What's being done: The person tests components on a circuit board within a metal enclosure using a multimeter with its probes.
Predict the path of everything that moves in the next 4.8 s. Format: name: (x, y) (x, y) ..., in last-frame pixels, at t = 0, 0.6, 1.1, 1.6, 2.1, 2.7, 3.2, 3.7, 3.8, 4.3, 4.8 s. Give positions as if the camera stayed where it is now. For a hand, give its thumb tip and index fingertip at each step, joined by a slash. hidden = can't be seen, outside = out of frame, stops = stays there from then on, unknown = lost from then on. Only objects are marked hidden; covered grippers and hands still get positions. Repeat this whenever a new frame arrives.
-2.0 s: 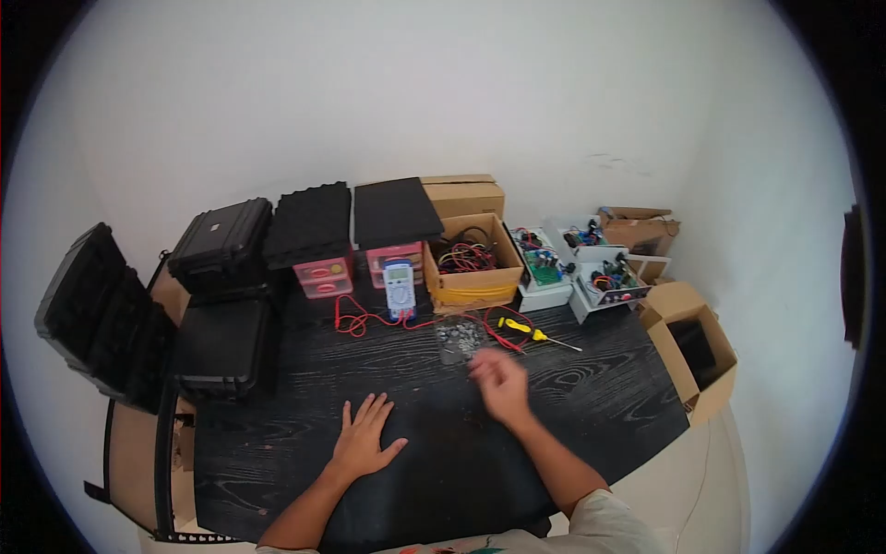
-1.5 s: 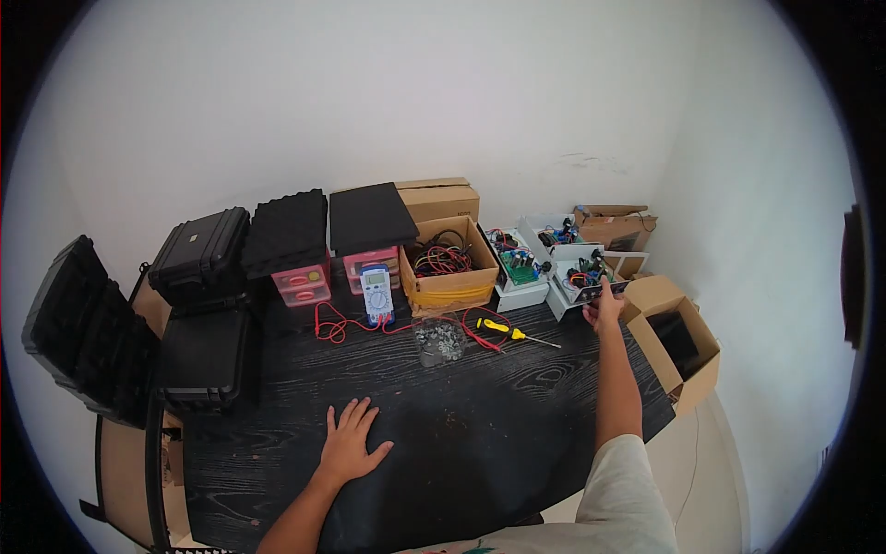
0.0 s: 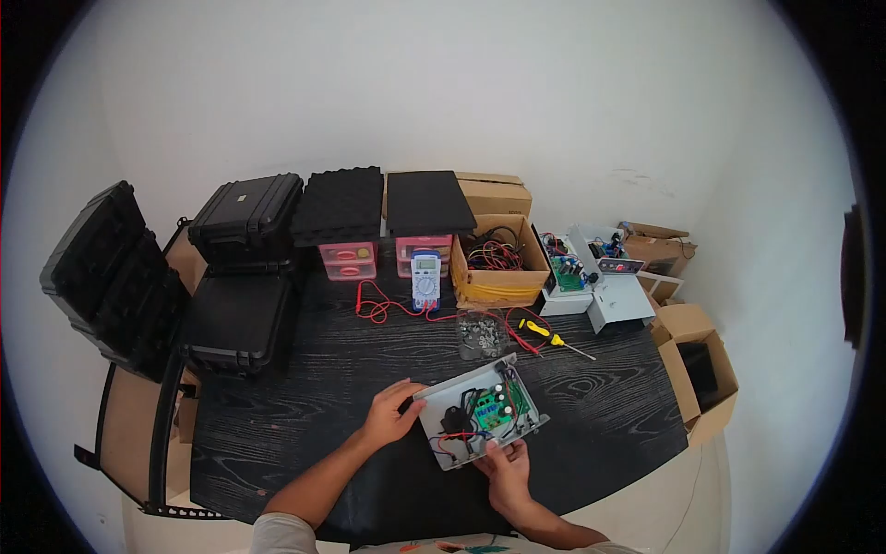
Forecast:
open metal enclosure with green circuit board: (478, 411) (452, 413) stops
left hand: (426, 403)/(426, 386) (402, 383)/(405, 376) (405, 381)/(407, 377) (414, 375)/(409, 370) (416, 380)/(410, 366) (417, 380)/(416, 378) (418, 380)/(416, 378) (427, 388)/(426, 382) stops
right hand: (489, 442)/(501, 435) (463, 457)/(458, 453) (479, 477)/(466, 475) (473, 342)/(480, 334) (448, 345)/(447, 339) (477, 330)/(479, 326) (490, 346)/(488, 343) (445, 383)/(439, 378) (440, 388)/(432, 383) stops

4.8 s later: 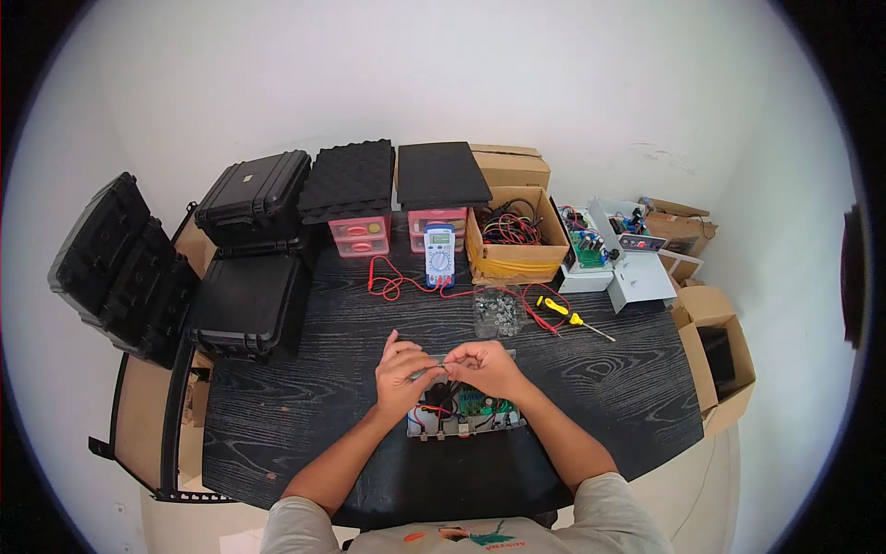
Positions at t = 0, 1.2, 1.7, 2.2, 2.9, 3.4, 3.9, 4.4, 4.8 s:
open metal enclosure with green circuit board: (464, 402) (464, 402) (464, 402) (464, 402) (464, 402) (459, 394) (461, 402) (437, 412) (424, 401)
left hand: (439, 371)/(436, 362) (437, 389)/(440, 381) (429, 408)/(422, 384) (430, 420)/(430, 394) (429, 415)/(429, 391) (425, 401)/(426, 370) (406, 400)/(408, 384) (391, 463)/(398, 455) (453, 456)/(451, 444)
right hand: (447, 367)/(443, 364) (457, 352)/(454, 351) (451, 394)/(447, 386) (457, 396)/(448, 388) (457, 392)/(449, 385) (459, 405)/(443, 387) (493, 438)/(498, 421) (451, 395)/(461, 371) (411, 384)/(410, 348)

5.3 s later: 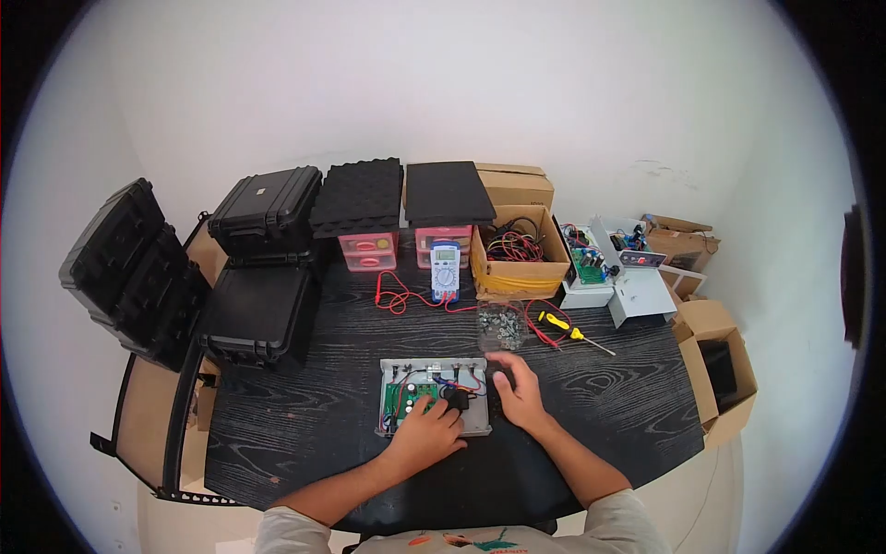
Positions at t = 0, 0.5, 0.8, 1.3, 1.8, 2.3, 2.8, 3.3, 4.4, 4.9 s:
open metal enclosure with green circuit board: (435, 396) (435, 392) (456, 355) (448, 359) (442, 361) stops
left hand: (461, 444)/(454, 426) (452, 440)/(448, 424) (464, 427)/(458, 385) (466, 421)/(453, 399) (462, 419)/(446, 395) (444, 391)/(451, 378) (452, 396)/(460, 380) stops
right hand: (493, 374)/(492, 355) (509, 381)/(507, 361) (451, 448)/(476, 390) (445, 423)/(457, 388) (443, 423)/(454, 391) (442, 426)/(454, 399) (444, 425)/(456, 394) (463, 418)/(463, 383) (498, 318)/(491, 318) (497, 315)/(495, 319)

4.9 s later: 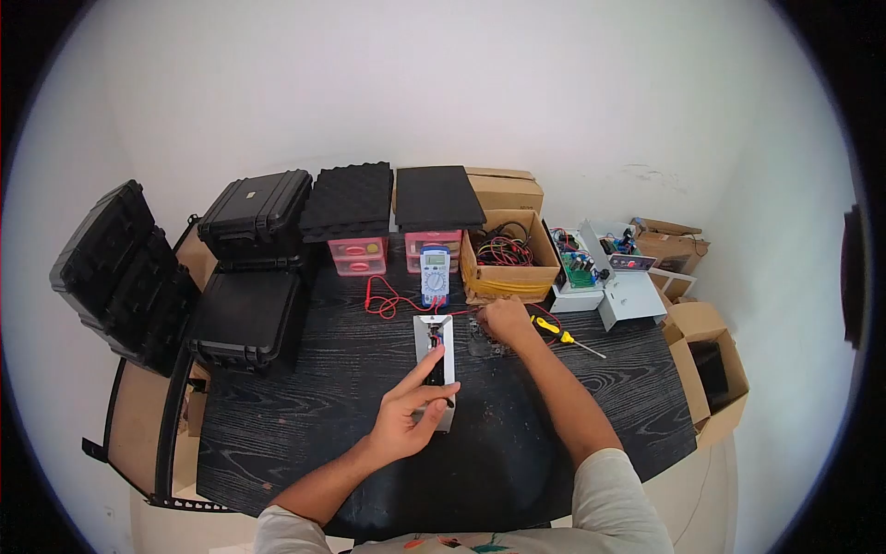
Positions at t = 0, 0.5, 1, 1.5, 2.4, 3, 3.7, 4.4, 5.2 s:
right hand: (487, 320)/(486, 323) (491, 324)/(487, 323) (488, 325)/(488, 325) (489, 322)/(487, 324) (493, 323)/(489, 317) (486, 321)/(485, 323) (485, 321)/(487, 322) (507, 327)/(504, 312) (503, 327)/(500, 316)

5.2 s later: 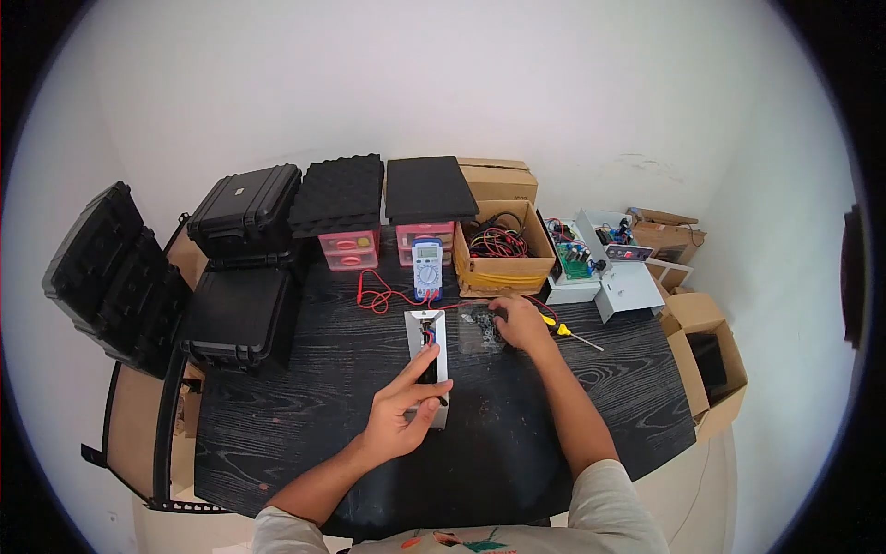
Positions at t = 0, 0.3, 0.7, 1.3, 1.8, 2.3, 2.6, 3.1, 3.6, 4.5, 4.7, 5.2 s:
right hand: (498, 320)/(494, 309) (489, 321)/(487, 319) (481, 322)/(474, 321) (476, 322)/(472, 321) (472, 320)/(474, 316) (451, 386)/(461, 373) (453, 389)/(463, 374) (449, 389)/(457, 374) (450, 390)/(446, 383) stops

